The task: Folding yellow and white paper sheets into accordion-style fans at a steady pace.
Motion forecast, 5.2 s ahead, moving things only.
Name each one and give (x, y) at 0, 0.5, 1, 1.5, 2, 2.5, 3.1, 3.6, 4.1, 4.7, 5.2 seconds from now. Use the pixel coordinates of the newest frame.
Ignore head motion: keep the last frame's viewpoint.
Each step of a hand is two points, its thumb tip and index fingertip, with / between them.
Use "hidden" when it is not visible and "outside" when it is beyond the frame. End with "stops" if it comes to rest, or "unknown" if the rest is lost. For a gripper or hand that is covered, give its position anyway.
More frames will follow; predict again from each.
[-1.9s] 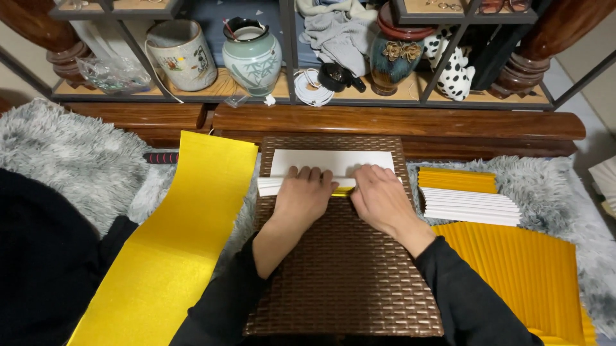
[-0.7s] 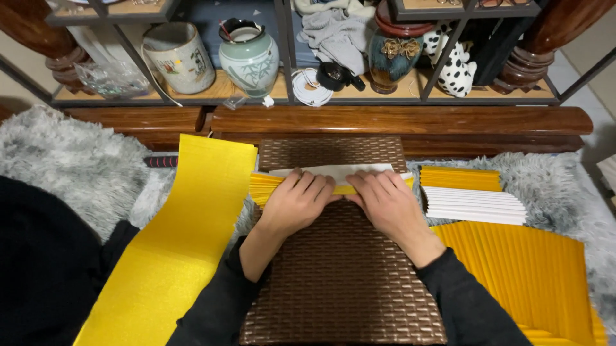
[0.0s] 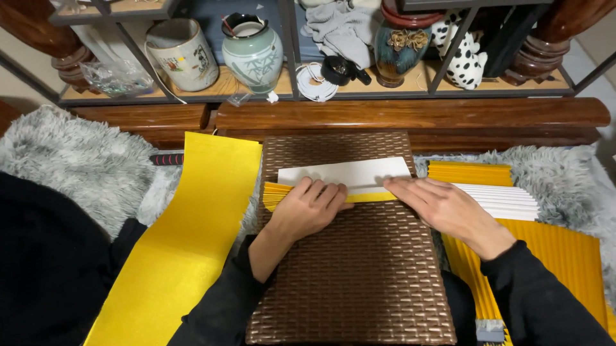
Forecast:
yellow and white pleated paper sheet: (345, 183) (352, 188) (388, 116) (395, 117) (341, 176) (345, 188) (340, 183) (337, 175) (335, 183) (339, 179) (315, 178)
left hand: (354, 200)/(340, 189) (315, 210)/(308, 192) (332, 178)/(307, 166) (358, 193)/(347, 174) (343, 214)/(341, 194) (344, 221)/(326, 204) (339, 214)/(321, 197) (335, 193)/(327, 182) (341, 195)/(336, 185) (339, 191)/(332, 180) (338, 190)/(333, 170)
right hand: (410, 195)/(386, 184) (441, 200)/(413, 186) (422, 170)/(436, 169) (350, 168)/(363, 162) (373, 204)/(364, 193) (366, 221)/(364, 208) (359, 209)/(368, 202) (350, 191)/(361, 190) (354, 197)/(355, 189) (350, 191)/(349, 178) (357, 187)/(353, 175)

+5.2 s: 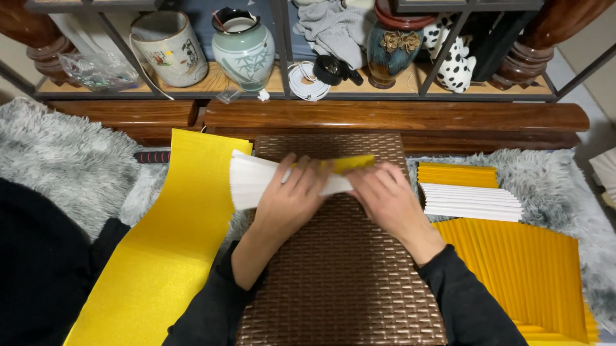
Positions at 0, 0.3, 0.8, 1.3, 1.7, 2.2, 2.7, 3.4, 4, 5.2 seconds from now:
yellow and white pleated paper sheet: (308, 179) (299, 180) (299, 179) (289, 181) (290, 183) (294, 184) (311, 178) (339, 176) (352, 178) (353, 179)
left hand: (332, 191)/(326, 170) (328, 186)/(324, 175) (332, 188)/(327, 177) (329, 187)/(329, 177) (330, 188)/(329, 180) (335, 188)/(336, 184) (329, 183)/(324, 179) (337, 187)/(334, 175) (336, 193)/(332, 170) (329, 196)/(314, 178)

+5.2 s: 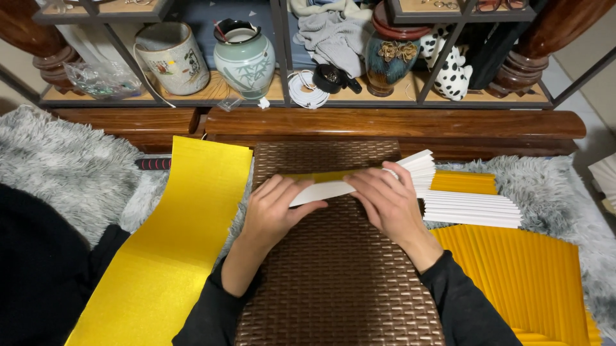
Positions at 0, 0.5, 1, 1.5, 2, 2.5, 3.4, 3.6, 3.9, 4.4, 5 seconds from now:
yellow and white pleated paper sheet: (351, 185) (350, 182) (353, 182) (348, 182) (338, 171) (331, 181) (327, 183) (330, 185) (335, 187) (335, 185) (330, 186)
left hand: (328, 202)/(313, 184) (319, 203)/(311, 184) (310, 202)/(301, 186) (309, 185)/(303, 179) (325, 151)/(301, 156) (323, 172)/(301, 181) (308, 175)/(297, 184) (308, 175)/(298, 184) (340, 183)/(323, 188) (321, 192)/(312, 188) (316, 199)/(292, 187)
right hand: (350, 191)/(345, 181) (348, 189)/(342, 180) (352, 188)/(347, 178) (349, 190)/(346, 178) (324, 173)/(326, 170) (321, 193)/(323, 185) (320, 191)/(337, 183) (348, 191)/(372, 188) (352, 181)/(368, 189) (358, 182)/(372, 191) (357, 180)/(371, 190)

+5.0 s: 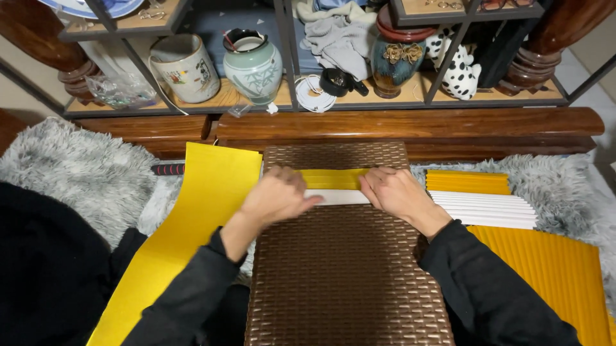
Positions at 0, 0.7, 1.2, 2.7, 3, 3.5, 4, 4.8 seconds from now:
yellow and white pleated paper sheet: (335, 187) (334, 188) (330, 188) (341, 202) (336, 204) (332, 199) (331, 198) (332, 186)
left hand: (321, 200)/(298, 189) (312, 212)/(295, 195) (301, 210)/(292, 205) (329, 229)/(322, 211) (327, 232)/(315, 211) (328, 225)/(312, 205) (313, 225)/(294, 201) (333, 212)/(325, 188)
right hand: (361, 182)/(375, 191) (362, 180)/(376, 191) (361, 177)/(374, 186) (361, 226)/(344, 211) (351, 230)/(342, 214) (349, 219)/(349, 210) (348, 220)/(355, 208) (349, 202)/(351, 193)

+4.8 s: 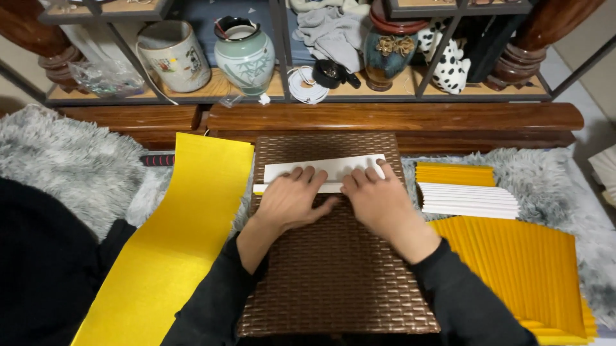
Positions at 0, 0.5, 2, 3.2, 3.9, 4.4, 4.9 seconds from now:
yellow and white pleated paper sheet: (329, 176) (327, 178) (348, 187) (367, 99) (335, 194) (334, 192) (332, 187)
left hand: (330, 201)/(322, 177) (322, 189)/(322, 172) (319, 201)/(305, 184) (334, 183)/(316, 187) (326, 221)/(314, 209) (327, 215)/(312, 204) (326, 207)/(320, 197)
right hand: (346, 192)/(348, 183) (335, 195)/(337, 177) (402, 197)/(392, 179) (324, 157)/(356, 143) (362, 215)/(347, 205) (356, 215)/(356, 204) (361, 205)/(355, 198)

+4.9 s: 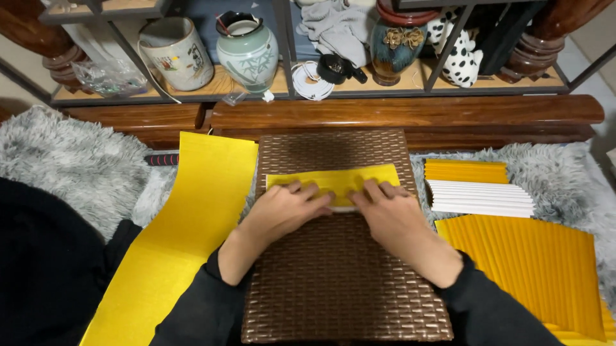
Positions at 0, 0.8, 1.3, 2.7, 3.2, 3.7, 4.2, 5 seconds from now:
yellow and white pleated paper sheet: (336, 188) (332, 182) (331, 180) (303, 177) (289, 175) (286, 175) (279, 176) (277, 179)
left hand: (330, 209)/(323, 199) (328, 190)/(325, 172) (329, 188)/(326, 172) (337, 184)/(334, 160) (322, 175)/(318, 162) (327, 177)/(323, 162) (320, 176)/(316, 161) (336, 183)/(334, 169)
right hand: (366, 207)/(360, 199) (341, 190)/(340, 175) (333, 187)/(334, 170) (346, 182)/(345, 166) (348, 179)/(347, 162) (342, 183)/(343, 164) (355, 174)/(347, 161) (343, 183)/(341, 171)

